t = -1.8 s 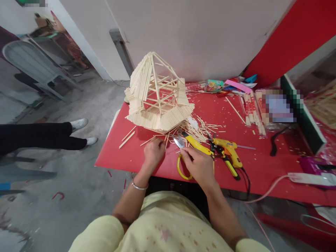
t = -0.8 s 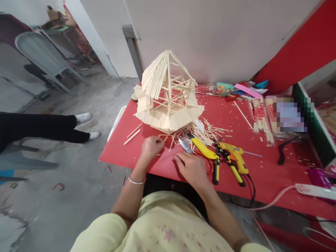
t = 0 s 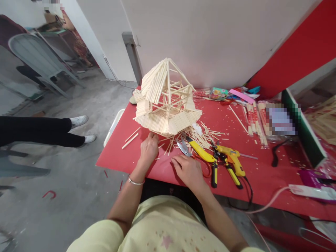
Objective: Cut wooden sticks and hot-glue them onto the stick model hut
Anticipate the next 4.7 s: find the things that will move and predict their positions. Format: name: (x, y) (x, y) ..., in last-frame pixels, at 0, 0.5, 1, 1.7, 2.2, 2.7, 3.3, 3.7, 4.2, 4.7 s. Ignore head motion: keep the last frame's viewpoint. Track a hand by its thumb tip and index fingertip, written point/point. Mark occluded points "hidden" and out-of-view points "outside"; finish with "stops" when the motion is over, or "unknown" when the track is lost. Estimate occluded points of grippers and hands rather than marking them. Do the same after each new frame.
short wooden stick: (156, 142) (179, 149) (162, 104) (159, 95) (158, 91) (156, 90) (155, 90) (157, 100) (159, 160) (155, 154)
left hand: (156, 141)/(158, 142) (177, 154)/(177, 158) (163, 111)/(163, 112) (159, 104)/(159, 107) (157, 102)/(156, 106) (157, 102)/(155, 107) (153, 108)/(152, 106) (156, 113)/(156, 114) (154, 164)/(156, 166) (146, 150)/(147, 152)
right hand: (174, 160)/(173, 160) (181, 146)/(178, 145) (167, 99)/(165, 94) (161, 84)/(167, 84) (158, 83)/(167, 80) (156, 82)/(165, 80) (156, 84)/(164, 80) (165, 89)/(171, 78) (165, 155)/(166, 155) (169, 148)/(168, 145)

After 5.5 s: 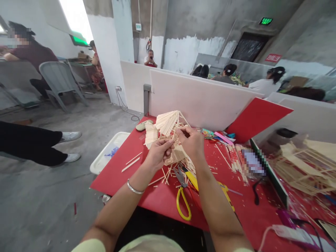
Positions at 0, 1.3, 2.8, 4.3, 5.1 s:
short wooden stick: (175, 135) (177, 155) (182, 167) (173, 128) (158, 181)
left hand: (176, 140)/(173, 144) (174, 162)/(171, 165) (185, 174)/(182, 177) (174, 133)/(171, 138) (156, 176)/(154, 179)
right hand: (177, 129)/(176, 131) (199, 146)/(198, 144) (213, 142)/(211, 142) (172, 127)/(179, 126) (167, 183)/(165, 183)

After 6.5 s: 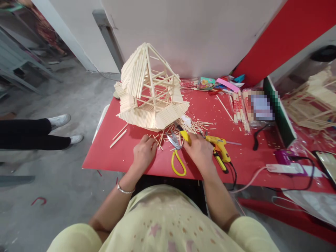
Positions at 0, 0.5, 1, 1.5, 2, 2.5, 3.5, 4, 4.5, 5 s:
yellow utility knife: (187, 138) (208, 121) stops
short wooden stick: hidden hidden hidden (165, 137) (140, 87) (137, 83) (137, 107) (142, 94) (134, 108) (139, 87)
left hand: (156, 142)/(155, 143) (167, 139)/(167, 140) (157, 143)/(159, 141) (159, 143)/(160, 145) (138, 100)/(141, 104) (135, 101)/(137, 103) (131, 111)/(137, 116) (135, 106)/(141, 111) (135, 108)/(142, 111) (139, 99)/(140, 102)
right hand: (187, 141)/(190, 134) (195, 132)/(194, 128) (181, 157)/(186, 144) (165, 138)/(161, 137) (140, 81)/(146, 75) (139, 74)/(146, 73) (150, 111)/(131, 107) (147, 82)/(141, 67) (144, 123)/(140, 119) (137, 78)/(152, 79)

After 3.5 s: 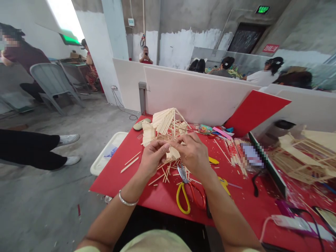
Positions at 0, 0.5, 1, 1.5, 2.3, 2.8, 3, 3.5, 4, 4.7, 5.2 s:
short wooden stick: (171, 142) (175, 135) (168, 142) (172, 131) (170, 126) (169, 126) (169, 125) (167, 127) (167, 127) (178, 159) (202, 202)
left hand: (169, 144)/(168, 147) (171, 141)/(170, 144) (171, 142)/(171, 144) (172, 138)/(169, 138) (170, 132)/(167, 132) (169, 133)/(164, 132) (168, 133)/(165, 133) (164, 135)/(166, 137) (164, 138)/(163, 137) (172, 167)/(173, 168) (202, 191)/(203, 192)
right hand: (178, 145)/(167, 141) (180, 130)/(178, 123) (174, 152)/(170, 149) (173, 127)/(179, 127) (169, 121)/(176, 121) (168, 121)/(175, 119) (168, 121)/(174, 119) (168, 122)/(174, 119) (167, 122)/(173, 120) (184, 157)/(182, 151) (204, 209)/(199, 196)

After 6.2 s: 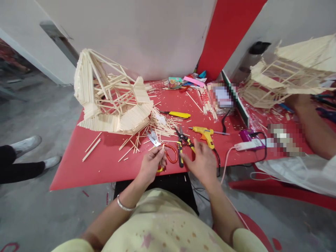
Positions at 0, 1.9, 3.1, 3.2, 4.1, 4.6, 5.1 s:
black and yellow pliers: (183, 142) (193, 151) (165, 155) (165, 155) (168, 158) (173, 155) (177, 154)
short wooden stick: (162, 150) hidden (146, 143) (146, 144) (149, 153) (150, 146) (144, 151)
right hand: (187, 153)/(197, 139) (182, 167)/(183, 145) (168, 168)/(169, 145) (168, 168)/(169, 146) (169, 169)/(168, 156) (175, 165)/(175, 148) (168, 159)/(173, 143)

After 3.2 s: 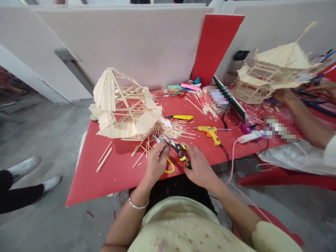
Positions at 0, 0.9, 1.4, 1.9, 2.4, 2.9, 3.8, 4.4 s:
black and yellow pliers: (181, 153) (182, 156) (187, 153) (192, 150) (188, 150) stops
short wooden stick: (165, 143) (169, 151) (168, 145) (165, 149) (111, 124) (112, 96) (107, 92) (106, 93)
left hand: (168, 148)/(170, 153) (174, 155)/(171, 165) (169, 151)/(170, 150) (166, 150)/(167, 149) (115, 127)/(127, 127) (114, 110)/(123, 111) (108, 104)/(116, 105) (104, 103)/(113, 105)
right hand: (185, 165)/(183, 144) (186, 166)/(182, 154) (191, 161)/(188, 146) (185, 155)/(187, 141) (135, 141)/(113, 137) (115, 91)/(126, 89) (101, 88)/(110, 79) (101, 87)/(110, 79)

